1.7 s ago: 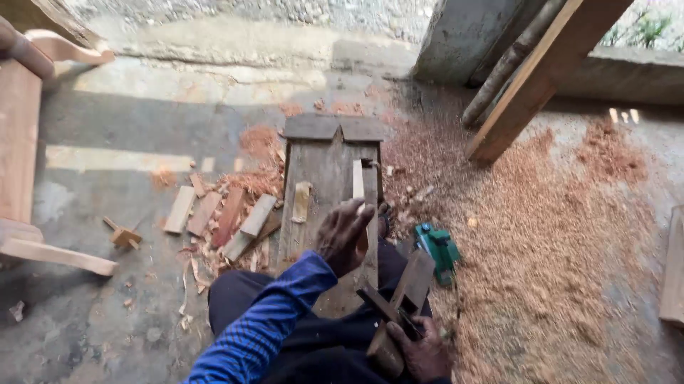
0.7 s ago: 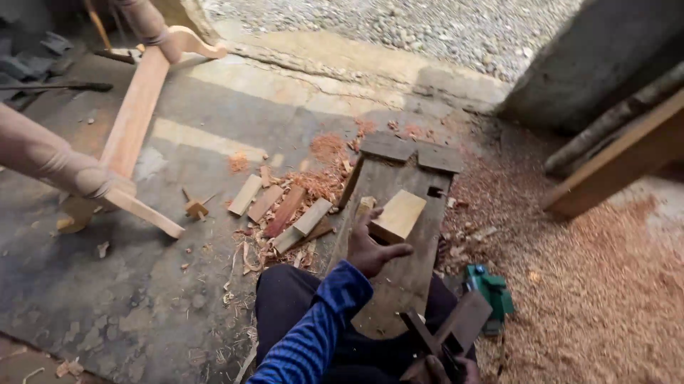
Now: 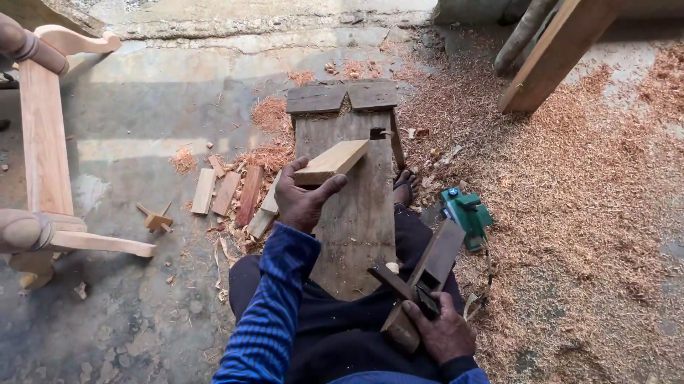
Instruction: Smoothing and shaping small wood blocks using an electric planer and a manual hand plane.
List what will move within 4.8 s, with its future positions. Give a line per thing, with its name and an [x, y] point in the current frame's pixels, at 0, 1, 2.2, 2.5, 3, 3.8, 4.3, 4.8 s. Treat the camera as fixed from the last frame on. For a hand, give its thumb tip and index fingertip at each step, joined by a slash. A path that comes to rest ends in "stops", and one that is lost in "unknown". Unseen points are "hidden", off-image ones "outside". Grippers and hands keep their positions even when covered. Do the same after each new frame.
light tan wood block: [332, 162] [351, 160] [328, 135] stops
dark wooden hand plane: [426, 281] [394, 201] [354, 95] [367, 152] [371, 199] [363, 117] [364, 157] [358, 96]
left hand: [343, 181]/[309, 162] [363, 211]/[351, 173] [365, 143]/[344, 100] [373, 206]/[352, 158] [364, 262]/[354, 214] [372, 171]/[361, 133] [369, 204]/[350, 162] [365, 137]/[350, 102]
right hand: [407, 305]/[434, 296] [384, 258]/[400, 221] [359, 135]/[363, 105] [369, 188]/[374, 149] [370, 250]/[374, 222] [372, 164]/[378, 142] [369, 188]/[370, 166] [365, 130]/[366, 114]

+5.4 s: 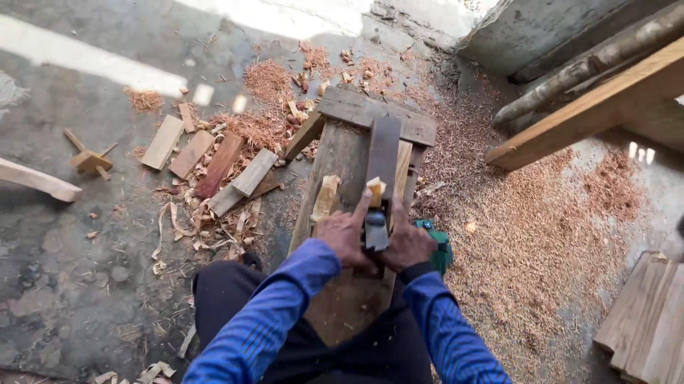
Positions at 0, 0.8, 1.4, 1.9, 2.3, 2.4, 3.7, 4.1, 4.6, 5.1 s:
light tan wood block: [400, 187] [400, 187] [400, 187] [400, 187] [400, 187] [400, 187] [409, 222] [416, 226] [394, 209] [399, 224]
dark wooden hand plane: [378, 194] [366, 232] [391, 104] [378, 219] [396, 133] [401, 109] [391, 335] [391, 340] [401, 343] [403, 344]
left hand: [369, 265]/[364, 191] [349, 296]/[345, 239] [383, 147]/[376, 98] [359, 277]/[358, 227] [378, 186]/[379, 137] [389, 154]/[387, 119] [387, 259]/[393, 232] [396, 262]/[409, 232] [393, 223]/[349, 184] [384, 271]/[357, 232]
right hand: [374, 231]/[401, 191] [347, 282]/[365, 249] [380, 137]/[393, 109] [374, 268]/[378, 241] [384, 180]/[394, 157] [390, 147]/[400, 128] [367, 370]/[391, 350] [365, 370]/[388, 353] [373, 373]/[395, 358] [376, 375]/[396, 359]

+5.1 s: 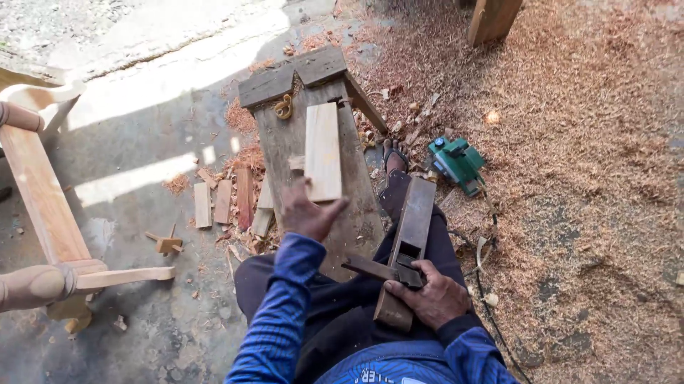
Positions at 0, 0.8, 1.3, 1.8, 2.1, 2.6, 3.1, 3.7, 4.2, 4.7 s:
light tan wood block: [323, 151] [298, 135] stops
dark wooden hand plane: [407, 250] [340, 176] [340, 159] [314, 76] [314, 70] [318, 113] [322, 117] [318, 105] [316, 113] [314, 86]
left hand: [346, 198]/[308, 181] [344, 243]/[316, 188] [346, 208]/[326, 172] [330, 118]/[302, 86] [323, 114]/[309, 86] [341, 157]/[314, 128] [326, 153]/[314, 130] [333, 151]/[309, 120] [322, 147]/[304, 123] [322, 136]/[304, 106]
right hand: [389, 286]/[413, 267] [348, 228]/[357, 195] [341, 205]/[348, 176] [320, 116]/[326, 90] [324, 107]/[324, 80] [326, 145]/[325, 116] [333, 142]/[340, 123] [330, 139]/[325, 107] [334, 139]/[330, 124] [326, 127]/[327, 105]

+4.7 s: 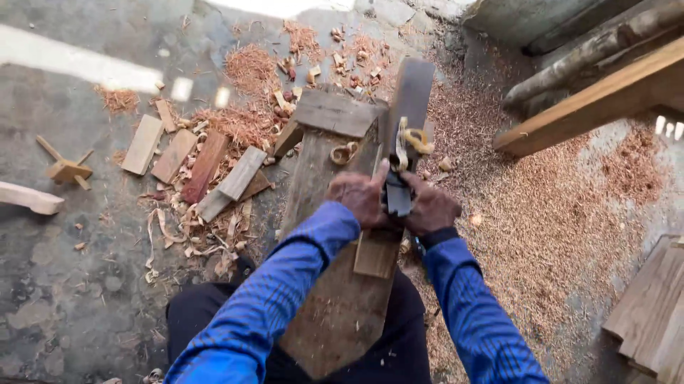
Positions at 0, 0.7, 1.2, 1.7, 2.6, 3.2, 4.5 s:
light tan wood block: [378, 243] [378, 243] [378, 243] [378, 243] [331, 248] [286, 369] [200, 333]
dark wooden hand plane: [404, 149] [401, 138] [391, 200] [398, 138] [451, 368] [381, 372] [382, 357]
curled yellow wood shaving: hidden hidden hidden hidden [468, 383] [385, 367] [388, 359]
left hand: [381, 208]/[379, 163] [383, 182]/[383, 140] [372, 259]/[368, 209] [381, 190]/[378, 149] [340, 244]/[341, 242] [281, 326]/[262, 314] [177, 313]/[192, 294]
right hand: [389, 201]/[401, 174] [395, 177]/[403, 153] [385, 247]/[390, 223] [393, 179]/[395, 158] outside outside outside/[391, 372]

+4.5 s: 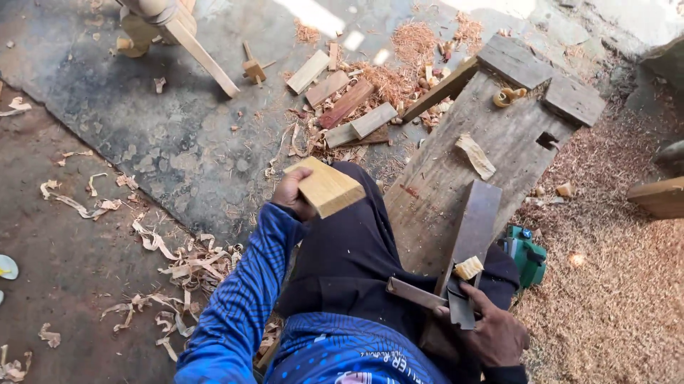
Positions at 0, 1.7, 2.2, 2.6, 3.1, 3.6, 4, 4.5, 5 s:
light tan wood block: [324, 187] [336, 156] stops
dark wooden hand plane: [463, 265] hidden hidden hidden [467, 202] [481, 315] [476, 309] [477, 300] [479, 301]
weathered gray wood block: [373, 119] [373, 119] [379, 125] [407, 91] [392, 137] [520, 154] [518, 176] [513, 178] [531, 172]
curled yellow wood shaving: [468, 268] hidden hidden hidden [486, 204] [499, 321] [494, 315] [492, 306] [492, 306]
left hand: [309, 170]/[318, 168] [362, 173]/[342, 144] [368, 163]/[355, 150] [382, 136]/[385, 137] [371, 209]/[377, 159] [489, 209]/[481, 193] [496, 212]/[477, 204] [488, 198]/[490, 191] [517, 180]/[509, 187]

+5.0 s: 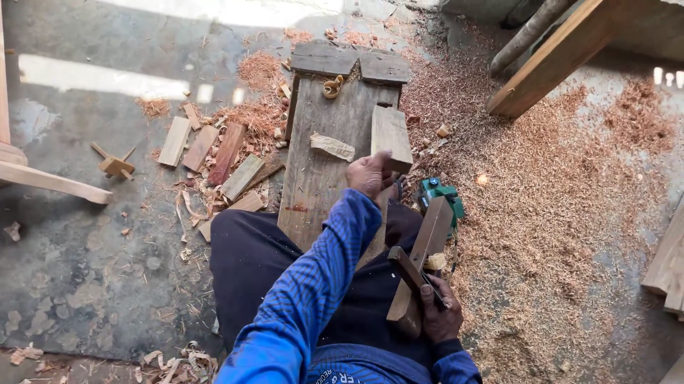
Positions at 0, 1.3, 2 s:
weathered gray wood block: [391, 138] [373, 126] [373, 126]
curled yellow wood shaving: [435, 261] [437, 266] [279, 165]
left hand: [387, 150]/[387, 157] [411, 198]/[394, 173] [306, 154]/[304, 151]
right hand: [426, 285]/[428, 275] [405, 298]/[428, 277] [417, 297]/[429, 279]

